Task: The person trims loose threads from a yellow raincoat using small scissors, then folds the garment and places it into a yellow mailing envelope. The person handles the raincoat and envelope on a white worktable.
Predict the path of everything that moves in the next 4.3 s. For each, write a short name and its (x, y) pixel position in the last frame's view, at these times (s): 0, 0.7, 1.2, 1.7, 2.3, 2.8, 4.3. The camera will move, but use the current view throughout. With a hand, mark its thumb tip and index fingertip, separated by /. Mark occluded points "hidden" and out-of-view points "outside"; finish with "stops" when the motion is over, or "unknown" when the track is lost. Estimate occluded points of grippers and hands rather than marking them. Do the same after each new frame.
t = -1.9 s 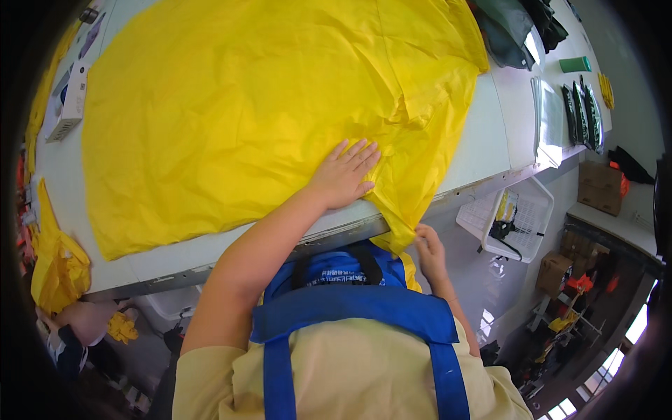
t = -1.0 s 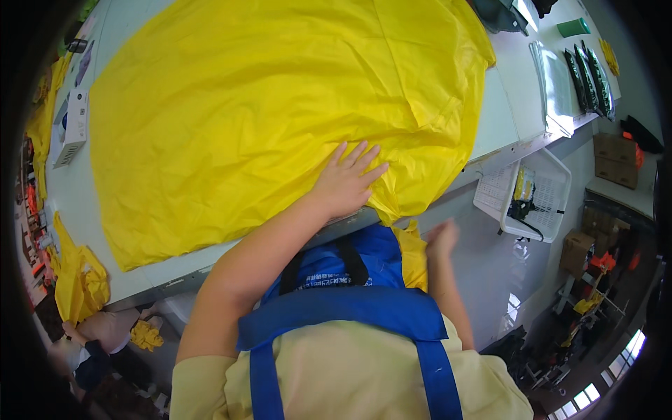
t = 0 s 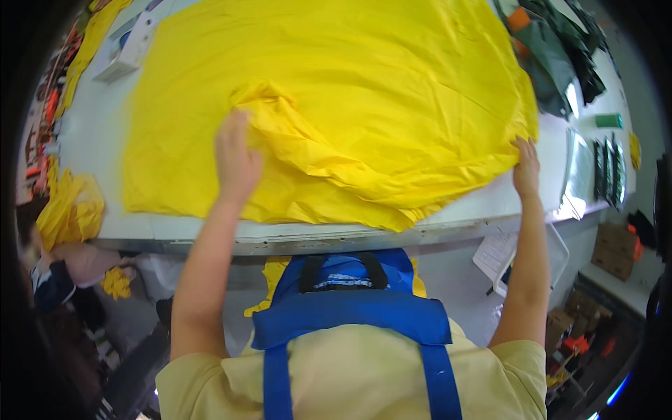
yellow raincoat: (336, 100) (317, 89) (311, 99) (294, 107) (263, 106) (262, 105) (268, 125)
left hand: (257, 147)/(255, 119) (172, 157)/(183, 157) (179, 158)/(178, 153) (236, 174)/(221, 178) (191, 155)/(181, 151) (208, 194)/(211, 191) (163, 212)/(158, 220)
right hand: (523, 161)/(515, 143) (463, 145)/(472, 133) (408, 219)/(400, 199) (385, 194)/(404, 159) (427, 158)/(444, 152) (424, 154)/(438, 142) (428, 225)/(425, 202)

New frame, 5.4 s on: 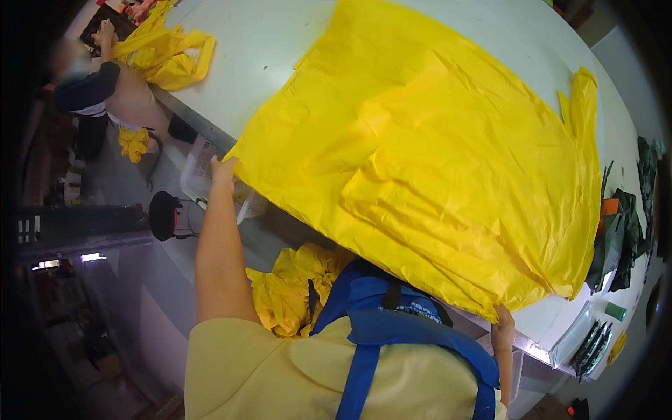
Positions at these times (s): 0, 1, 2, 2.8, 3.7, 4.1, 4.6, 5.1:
yellow raincoat: (430, 163) (418, 151) (417, 147) (427, 154) (459, 144) (497, 180) (507, 200) (492, 208)
left hand: (235, 156)/(225, 152) (319, 148)/(325, 155) (303, 75)/(297, 82) (237, 148)/(217, 149) (378, 75)/(379, 51) (441, 176)/(451, 151) (425, 169)/(439, 146) (418, 196)/(428, 169)
right hand: (497, 320)/(499, 307) (499, 315)/(502, 306) (495, 318)/(499, 308) (486, 319)/(494, 306) (559, 212)/(565, 214) (565, 279)/(572, 276) (556, 309)/(555, 303) (538, 328)/(535, 322)

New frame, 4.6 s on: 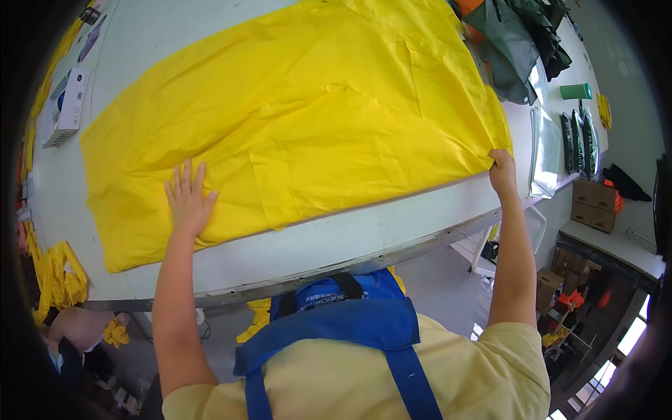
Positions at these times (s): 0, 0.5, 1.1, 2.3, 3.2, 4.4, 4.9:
yellow raincoat: (304, 131) (290, 161) (294, 149) (274, 148) (189, 182) (229, 169) (226, 179)
left hand: (212, 193)/(202, 165) (216, 233)/(201, 207) (387, 100)/(377, 70) (293, 173)/(297, 162) (212, 179)/(211, 164) (149, 108)/(145, 112) (141, 117)/(142, 112)
right hand: (494, 160)/(487, 155) (484, 202)/(477, 196) outside (374, 152)/(372, 107) (254, 75)/(261, 61) (337, 80)/(337, 55) (343, 50)/(336, 42)

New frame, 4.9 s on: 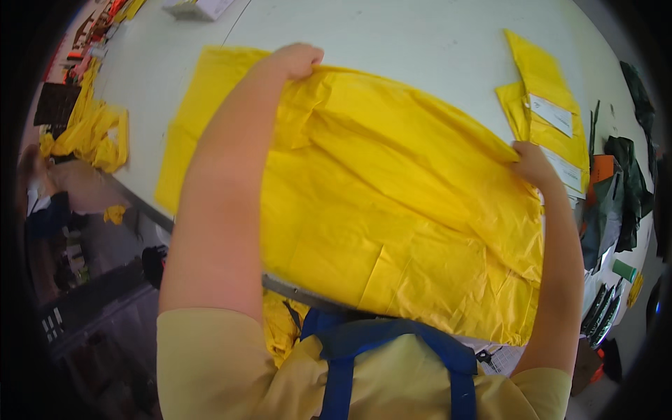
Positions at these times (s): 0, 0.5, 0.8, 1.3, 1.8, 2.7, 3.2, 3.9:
yellow raincoat: (362, 194) (348, 240) (390, 261) (413, 259) (357, 234) (494, 261) (506, 284) (486, 269)
left hand: (306, 69)/(311, 65) (245, 255)/(246, 243) (293, 247)/(285, 216) (302, 246)/(294, 212) (308, 247)/(301, 215) (567, 357)/(587, 347) (477, 305)/(505, 297) (439, 212)/(416, 197)
right hand: (515, 160)/(514, 149) (444, 322)/(442, 318) (493, 305)/(498, 291) (550, 270)/(550, 269) (404, 289)/(418, 264) (357, 276)/(365, 260) (371, 287)/(378, 266) (381, 288)/(376, 273)

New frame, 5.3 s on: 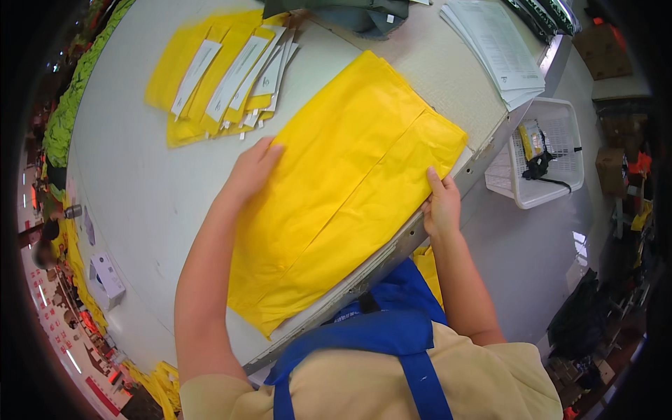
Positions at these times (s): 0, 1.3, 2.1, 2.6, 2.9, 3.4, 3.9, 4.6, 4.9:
yellow raincoat: (341, 189) (337, 200) (313, 210) (301, 230) (301, 227) (302, 225) (316, 209) (322, 199) (315, 201)
left hand: (278, 147)/(278, 141) (329, 126)/(330, 102) (223, 275)/(201, 260) (277, 307)/(242, 300) (278, 321)/(266, 308) (245, 255)/(224, 238) (251, 294)/(226, 285) (279, 311)/(272, 291) (283, 311)/(273, 294)
right hand: (432, 170)/(427, 166) (444, 187)/(442, 188) (369, 98)/(382, 103) (391, 60)/(400, 51) (400, 84)/(411, 89) (369, 117)/(362, 91) (491, 160)/(493, 125) (431, 168)/(438, 157) (427, 117)/(429, 84)

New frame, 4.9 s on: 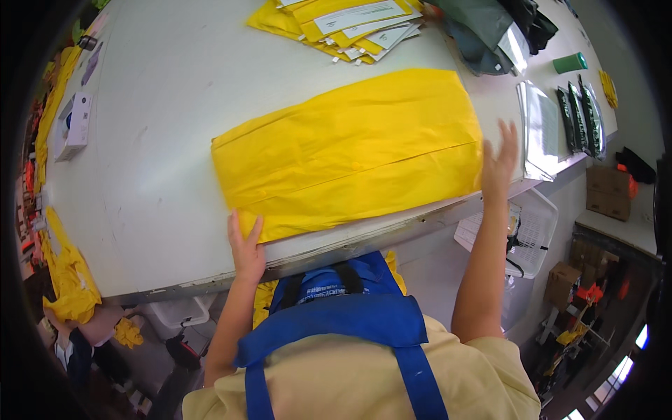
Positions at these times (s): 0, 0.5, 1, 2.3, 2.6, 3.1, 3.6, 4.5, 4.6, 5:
yellow raincoat: (352, 152) (346, 159) (417, 126) (398, 146) (384, 141) (384, 140) (381, 137) (357, 148) (355, 151) (326, 173)
left hand: (256, 241)/(259, 218) (237, 209)/(231, 190) (440, 193)/(445, 140) (337, 196)/(377, 194) (364, 216)/(369, 211) (357, 191)/(358, 185) (364, 189)/(362, 177) (340, 190)/(339, 170) (338, 192)/(337, 172) (320, 215)/(318, 197)
right hand: (485, 142)/(500, 122) (429, 124)/(440, 100) (376, 137)/(354, 126) (454, 181)/(440, 172) (435, 182)/(418, 171) (420, 189)/(411, 180) (400, 197)/(397, 189) (431, 143)/(416, 139) (428, 146)/(413, 142) (381, 183)/(380, 152)

